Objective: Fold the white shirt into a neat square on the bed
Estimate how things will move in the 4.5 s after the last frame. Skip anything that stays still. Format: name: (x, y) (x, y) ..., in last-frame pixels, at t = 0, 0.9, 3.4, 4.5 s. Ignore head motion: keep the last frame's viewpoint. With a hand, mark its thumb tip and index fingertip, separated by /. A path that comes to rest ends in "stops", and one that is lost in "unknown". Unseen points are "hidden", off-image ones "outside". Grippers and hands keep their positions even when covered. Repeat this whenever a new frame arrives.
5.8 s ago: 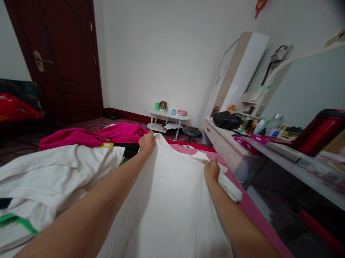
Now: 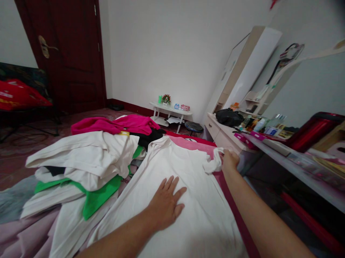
white long-sleeved shirt: (178, 199) (178, 208) (176, 210) (180, 193)
left hand: (182, 207)/(187, 189) (179, 224)/(186, 212) (117, 237)/(127, 242) (167, 186)/(170, 174)
right hand: (221, 145)/(219, 146) (217, 200)/(218, 187) (224, 224)/(218, 218) (221, 151)/(223, 149)

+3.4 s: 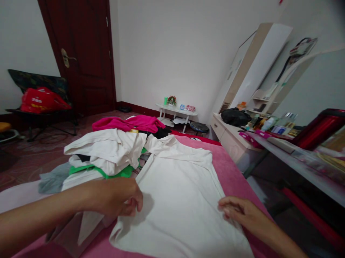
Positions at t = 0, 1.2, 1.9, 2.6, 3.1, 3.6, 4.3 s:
white long-sleeved shirt: (179, 195) (183, 186) (174, 191) (178, 190) (180, 188) (179, 186) (190, 184)
left hand: (131, 209)/(139, 214) (172, 177)/(175, 167) (154, 160)/(158, 155) (166, 151)/(165, 149) (160, 129)/(157, 128) (157, 119)/(153, 118) (197, 206)/(198, 196)
right hand: (222, 209)/(217, 206) (224, 148)/(226, 146) (204, 176)/(202, 172) (180, 173)/(179, 167) (182, 171)/(179, 168) (182, 175)/(180, 168) (187, 175)/(182, 172)

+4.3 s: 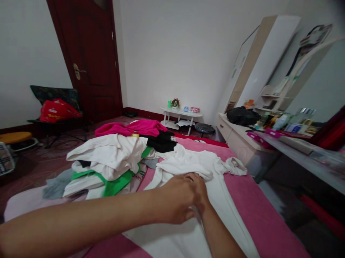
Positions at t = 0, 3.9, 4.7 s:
white long-sleeved shirt: (191, 190) (195, 196) (201, 191)
right hand: (189, 180)/(185, 177) (200, 169)/(194, 165) (152, 228)/(162, 227)

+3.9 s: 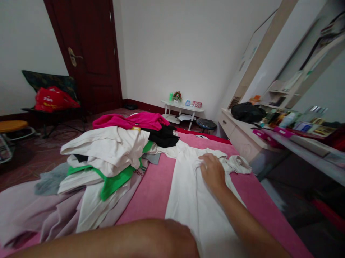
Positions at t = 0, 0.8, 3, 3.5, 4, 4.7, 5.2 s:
white long-sleeved shirt: (198, 193) (204, 189) (205, 188) (205, 198) (206, 199) (201, 200) (201, 222)
right hand: (204, 166)/(199, 162) (154, 226)/(164, 225) (293, 122)/(274, 114) unknown

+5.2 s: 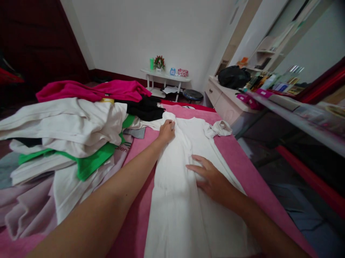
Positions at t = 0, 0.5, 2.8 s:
white long-sleeved shirt: (189, 179) (192, 179) (193, 162)
left hand: (173, 131)/(176, 124) (174, 132)/(178, 126) (183, 136)/(185, 138)

